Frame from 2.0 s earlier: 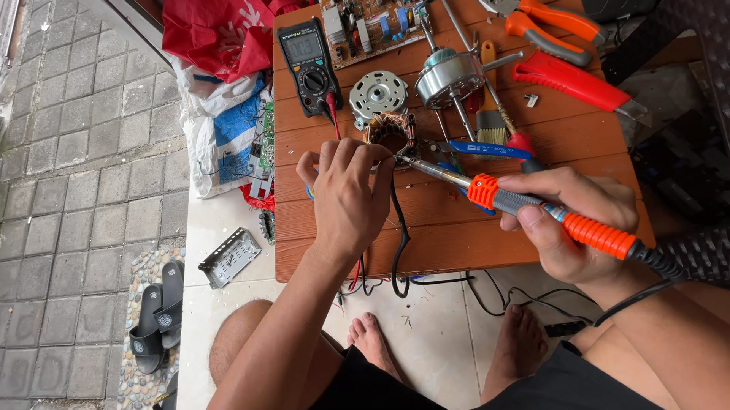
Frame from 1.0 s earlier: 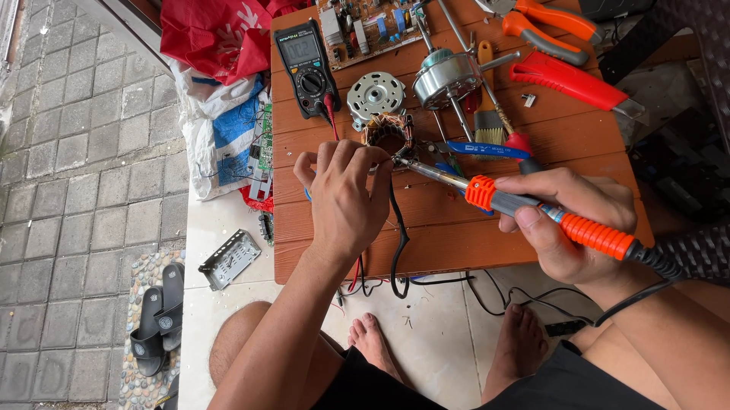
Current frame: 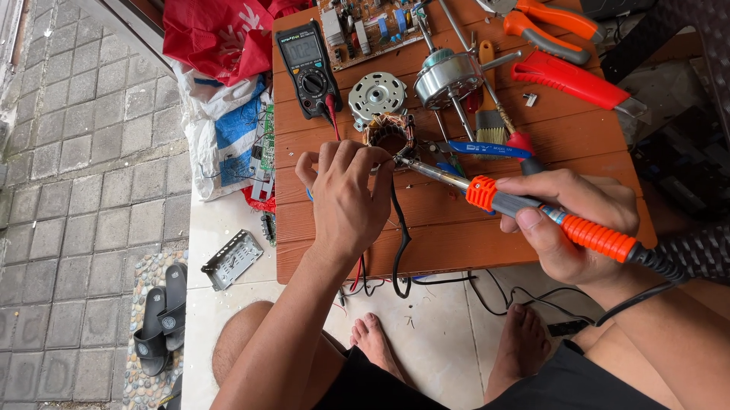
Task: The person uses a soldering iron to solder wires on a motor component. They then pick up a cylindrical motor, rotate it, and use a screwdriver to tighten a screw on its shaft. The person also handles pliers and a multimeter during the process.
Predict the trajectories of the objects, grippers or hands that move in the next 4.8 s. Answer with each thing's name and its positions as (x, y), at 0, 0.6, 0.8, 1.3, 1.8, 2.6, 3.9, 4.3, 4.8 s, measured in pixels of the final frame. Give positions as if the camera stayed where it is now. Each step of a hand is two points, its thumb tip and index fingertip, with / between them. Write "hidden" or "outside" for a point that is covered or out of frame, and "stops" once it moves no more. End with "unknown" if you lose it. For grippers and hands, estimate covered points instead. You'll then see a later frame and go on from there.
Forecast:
orange and grey soldering iron: (525, 206) (529, 205) (534, 203) (572, 190) (561, 183) (535, 198) (528, 204) (532, 204) (525, 205)
blue solder wire spool: (311, 194) (311, 194) (311, 194) (311, 194) (320, 176) (371, 184) (373, 184) (334, 167) (355, 181)
left hand: (389, 159)/(387, 159) (389, 160)/(387, 159) (388, 160)/(386, 159) (342, 210)/(329, 160) (319, 159)/(320, 153) (386, 170)/(383, 169) (386, 169)/(383, 172) (352, 153)/(340, 157) (384, 166)/(380, 161)
right hand: (524, 205)/(505, 184) (531, 201)/(511, 180) (534, 201)/(516, 176) (580, 195)/(553, 159) (532, 205)/(517, 168) (530, 195)/(508, 177) (523, 199)/(503, 183) stops

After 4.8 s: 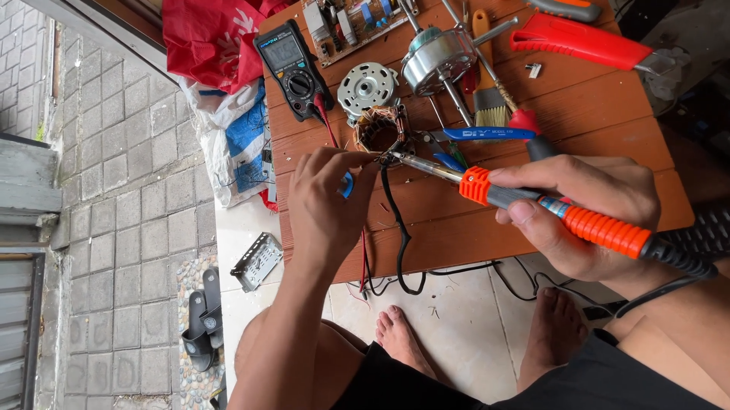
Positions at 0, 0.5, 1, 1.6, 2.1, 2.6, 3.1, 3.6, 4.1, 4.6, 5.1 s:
right hand: (515, 195)/(499, 175) (510, 200)/(493, 176) (507, 202)/(493, 178) (508, 202)/(492, 178) (506, 203)/(492, 178) (508, 206)/(493, 178) stops

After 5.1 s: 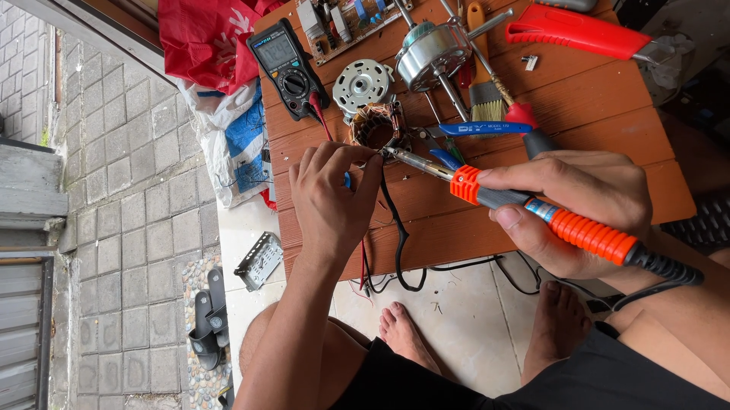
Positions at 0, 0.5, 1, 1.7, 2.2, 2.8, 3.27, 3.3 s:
blue solder wire spool: (346, 179) (346, 179) (346, 180) (346, 181) (347, 181) (347, 183) (340, 190) (338, 196)
left hand: (378, 156)/(373, 160) (377, 157)/(374, 161) (377, 157)/(373, 158) (377, 157)/(374, 160) (378, 157)/(374, 160) (378, 162)/(375, 161) (371, 172)/(370, 177) (371, 174)/(369, 181)
right hand: (503, 204)/(484, 173) (498, 206)/(480, 176) (504, 202)/(486, 174) (509, 198)/(493, 169) (507, 203)/(490, 171) (508, 202)/(491, 170) (490, 208)/(481, 160) (484, 210)/(477, 158)

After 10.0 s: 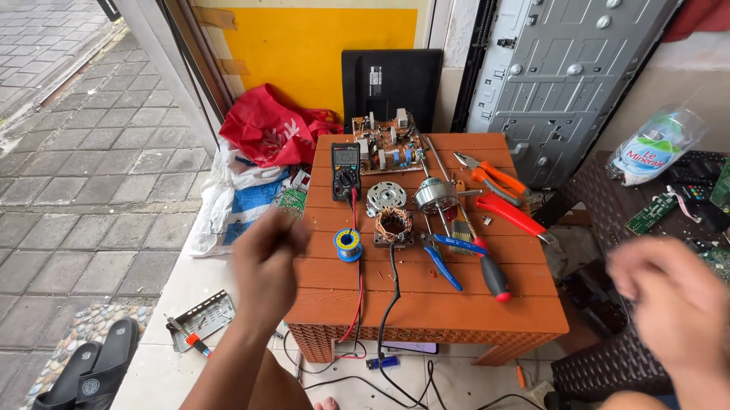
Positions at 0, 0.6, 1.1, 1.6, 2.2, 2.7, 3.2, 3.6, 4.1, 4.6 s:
cylindrical motor rotor with shaft and metal housing: (436, 195) (436, 195) (436, 195) (436, 195) (436, 195) (436, 195) (436, 196) (435, 194) (469, 169) (455, 227)
left hand: (289, 254)/(299, 249) (400, 242)/(394, 237) (402, 245)/(398, 243) (403, 247)/(399, 244) (390, 241)/(391, 236) (405, 252)/(400, 246) (389, 236)/(392, 219) (381, 235)/(384, 219) (430, 233)/(402, 181) (454, 250)/(438, 194)
right hand: (631, 271)/(616, 268) (413, 243)/(406, 225) (410, 247)/(413, 237) (410, 247)/(413, 238) (441, 230)/(438, 217) (453, 228)/(448, 223) (440, 226)/(442, 220) (445, 204)/(449, 212) (491, 194)/(472, 209) (479, 242)/(477, 257)

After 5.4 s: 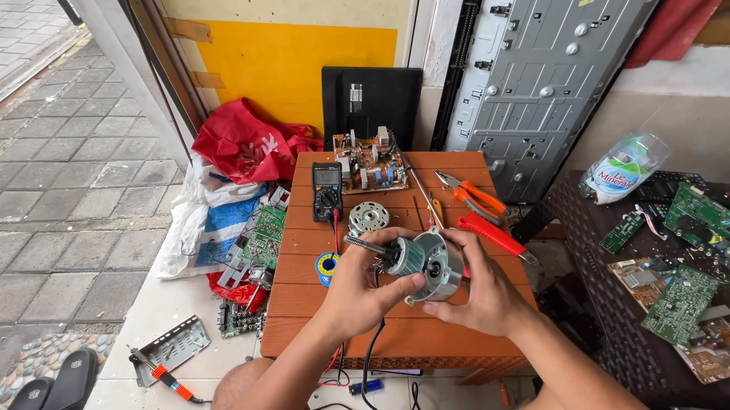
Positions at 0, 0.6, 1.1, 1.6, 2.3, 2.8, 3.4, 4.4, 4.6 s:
cylindrical motor rotor with shaft and metal housing: (424, 262) (421, 261) (420, 262) (330, 219) (316, 229) (325, 219) (355, 230) (366, 241) (366, 239)
red utility knife: (494, 235) (494, 235) (494, 235) (493, 233) (483, 238) (494, 229) (485, 228) (429, 270) (434, 271)
left hand: (423, 277)/(416, 239) (411, 277)/(398, 245) (419, 267)/(406, 242) (318, 219)/(334, 229) (302, 212)/(338, 207) (283, 204)/(342, 211) (349, 224)/(366, 222) (390, 242)/(368, 234) (380, 235)/(380, 239)
right hand: (425, 310)/(442, 235) (424, 311)/(443, 234) (434, 299)/(439, 225) (516, 227)/(517, 218) (502, 253)/(491, 235) (508, 216)/(505, 208) (497, 207)/(483, 210) (416, 243)/(415, 245) (423, 234)/(417, 243)

